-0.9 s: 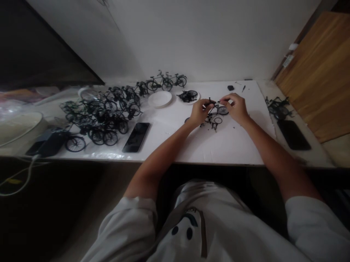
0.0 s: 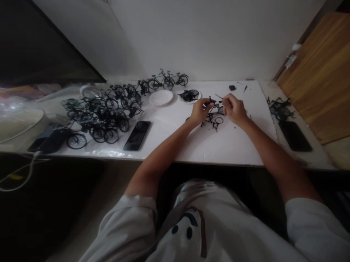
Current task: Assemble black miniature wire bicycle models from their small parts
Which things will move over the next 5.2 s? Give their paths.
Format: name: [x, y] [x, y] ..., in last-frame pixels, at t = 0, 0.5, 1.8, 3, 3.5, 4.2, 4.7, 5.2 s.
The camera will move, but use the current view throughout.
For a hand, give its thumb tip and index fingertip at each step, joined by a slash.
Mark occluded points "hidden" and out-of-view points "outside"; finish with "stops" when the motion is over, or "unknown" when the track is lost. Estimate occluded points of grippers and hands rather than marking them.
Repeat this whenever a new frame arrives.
small thin screwdriver: [222, 99] [222, 103] [225, 104] [224, 106] [224, 105] [222, 106] stops
left hand: [214, 103]/[213, 105] [213, 102]/[212, 103] [211, 104]/[212, 105] [211, 105]/[212, 105] [210, 105]/[212, 105] [208, 105]/[212, 104] [206, 105]/[212, 104] [207, 100]/[212, 99]
right hand: [222, 100]/[222, 105] [216, 103]/[215, 102] [221, 104]/[221, 105] [221, 100]/[224, 110] [218, 103]/[224, 105] [217, 106]/[219, 109] [217, 99]/[219, 112] [217, 104]/[216, 108]

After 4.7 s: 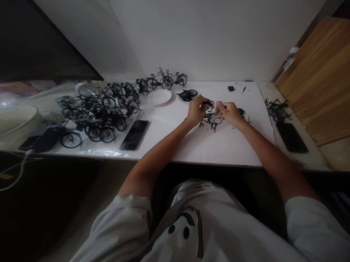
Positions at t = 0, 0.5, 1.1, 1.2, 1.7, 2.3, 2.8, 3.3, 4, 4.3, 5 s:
left hand: [205, 105]/[210, 104] [205, 100]/[211, 99] [203, 101]/[210, 102] [202, 101]/[210, 101] [203, 100]/[209, 100] [203, 101]/[210, 101] [206, 99]/[211, 101] [206, 101]/[211, 102] [206, 98]/[212, 95] [209, 100]/[211, 98] [211, 103]/[213, 102]

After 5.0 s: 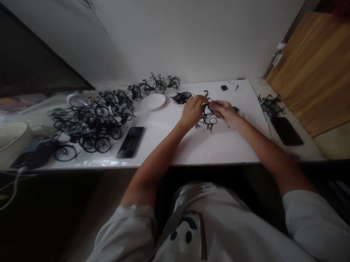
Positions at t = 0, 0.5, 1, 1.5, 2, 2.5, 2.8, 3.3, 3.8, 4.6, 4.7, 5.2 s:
black miniature bicycle frame: [205, 105] [205, 97] [204, 102] [203, 104] [201, 105] [201, 105] [201, 106] [201, 108] [201, 108] [201, 105] stops
small thin screwdriver: [215, 103] [222, 98] [218, 101] [217, 102] [217, 100] [217, 103] [216, 104] [215, 107] [215, 107] [214, 103] stops
left hand: [204, 104]/[207, 102] [208, 106]/[196, 86] [211, 107]/[204, 107] [212, 108]/[209, 106] [204, 105]/[204, 105] [204, 106]/[206, 104] [203, 107]/[205, 105] [202, 109]/[205, 110] [201, 110]/[205, 110] [209, 107]/[202, 109] stops
right hand: [208, 106]/[211, 107] [213, 98]/[216, 99] [210, 102]/[213, 101] [210, 102]/[212, 103] [212, 100]/[214, 102] [213, 103]/[213, 103] [212, 104]/[211, 104] [209, 107]/[210, 108] [208, 106]/[214, 114] [207, 107]/[209, 103] stops

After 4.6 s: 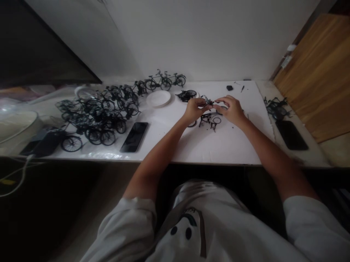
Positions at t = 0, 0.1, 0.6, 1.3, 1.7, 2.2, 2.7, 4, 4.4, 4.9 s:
left hand: [214, 107]/[207, 108] [214, 107]/[207, 109] [215, 109]/[209, 109] [151, 123]/[146, 121] [145, 135]/[141, 133] [134, 129]/[134, 126] [179, 125]/[181, 122] [212, 111]/[208, 108] [208, 113]/[206, 108] [207, 116]/[207, 115]
right hand: [212, 106]/[214, 103] [212, 106]/[214, 104] [212, 106]/[214, 104] [216, 99]/[219, 99] [216, 100]/[219, 100] [217, 100]/[219, 100] [216, 100]/[218, 100] [218, 101]/[215, 102] [214, 103]/[215, 105] [211, 110]/[212, 111]

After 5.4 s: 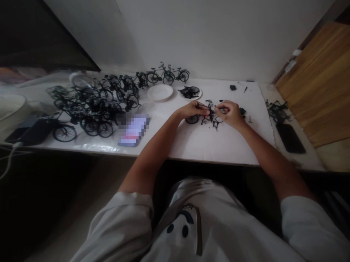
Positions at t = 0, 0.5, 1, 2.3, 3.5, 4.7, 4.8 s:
black miniature bicycle frame: [206, 108] [206, 108] [206, 108] [205, 108] [203, 106] [202, 100] [202, 99]
small thin screwdriver: [221, 108] [221, 108] [221, 108] [222, 108] [221, 109] [230, 101] [232, 101]
left hand: [210, 115]/[209, 113] [210, 115]/[209, 115] [210, 115]/[208, 117] [208, 113]/[206, 115] [208, 112]/[204, 113] [210, 108]/[206, 104] [209, 105]/[204, 102]
right hand: [214, 109]/[216, 111] [214, 110]/[217, 111] [215, 110]/[217, 111] [214, 108]/[217, 110] [214, 105]/[215, 114] [224, 99]/[223, 102] [226, 99]/[225, 102]

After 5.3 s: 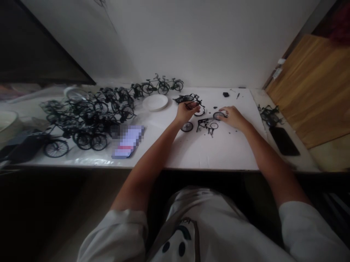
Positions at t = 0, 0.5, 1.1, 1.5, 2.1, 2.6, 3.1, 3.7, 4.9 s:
small thin screwdriver: [224, 114] [218, 118] [212, 122] [213, 123] [211, 124] [213, 120] [215, 119] [234, 106] [219, 119]
right hand: [217, 117]/[218, 112] [212, 122]/[210, 119] [208, 126]/[204, 122] [208, 126]/[205, 125] [206, 128]/[206, 127] [206, 121]/[207, 121] [210, 119]/[210, 119] [231, 107]/[230, 110] [215, 123]/[213, 122]

